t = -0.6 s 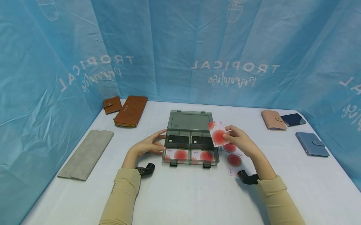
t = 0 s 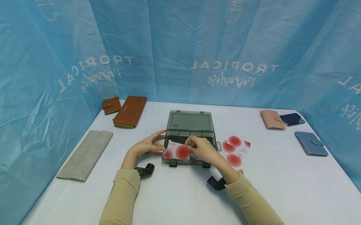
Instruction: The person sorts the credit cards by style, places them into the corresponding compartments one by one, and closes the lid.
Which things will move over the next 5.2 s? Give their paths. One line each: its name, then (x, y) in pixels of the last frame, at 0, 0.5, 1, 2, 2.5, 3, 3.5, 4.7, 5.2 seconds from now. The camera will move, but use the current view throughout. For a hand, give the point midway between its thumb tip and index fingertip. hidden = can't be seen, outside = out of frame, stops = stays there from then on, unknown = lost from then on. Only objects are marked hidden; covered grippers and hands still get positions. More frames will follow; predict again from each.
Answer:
red and white credit card: (239, 143) (239, 143) (239, 143) (239, 143) (239, 143) (238, 142) (228, 137) (198, 155) (201, 155)
right hand: (183, 147) (182, 150) (179, 152) (225, 139) (238, 147) (238, 143) (228, 131) (190, 151) (198, 147)

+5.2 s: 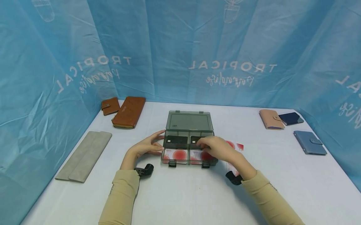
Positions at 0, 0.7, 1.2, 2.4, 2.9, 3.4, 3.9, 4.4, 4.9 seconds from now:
red and white credit card: (234, 147) (231, 148) (235, 144) (189, 145) (177, 153) stops
red and white credit card: (232, 167) (232, 167) (232, 167) (232, 167) (232, 167) (232, 167) (232, 167) (236, 161) (237, 160)
right hand: (197, 147) (227, 150) (232, 142) (192, 139) (180, 149) (180, 151) (211, 142) (225, 155) (228, 155)

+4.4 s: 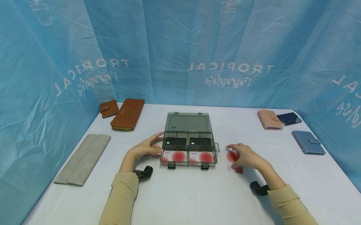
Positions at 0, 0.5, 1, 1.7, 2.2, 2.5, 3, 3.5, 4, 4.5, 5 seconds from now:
red and white credit card: (235, 162) (236, 160) (234, 151) (207, 144) (201, 156) (201, 156) (201, 157) (201, 157) (201, 157) (201, 157) hidden
translucent gray card box with hinged lid: (188, 141) (188, 141) (188, 141) (188, 141) (188, 141) (188, 141) (188, 141) (188, 138) (188, 135) (188, 147) (188, 149)
left hand: (160, 141) (160, 141) (160, 141) (160, 141) (160, 141) (160, 141) (160, 141) (160, 141) (159, 139) (169, 138) (173, 163)
right hand: (224, 156) (227, 156) (231, 139) (210, 139) (201, 151) (202, 153) (206, 122) (205, 116) (207, 104) (200, 144) (198, 169)

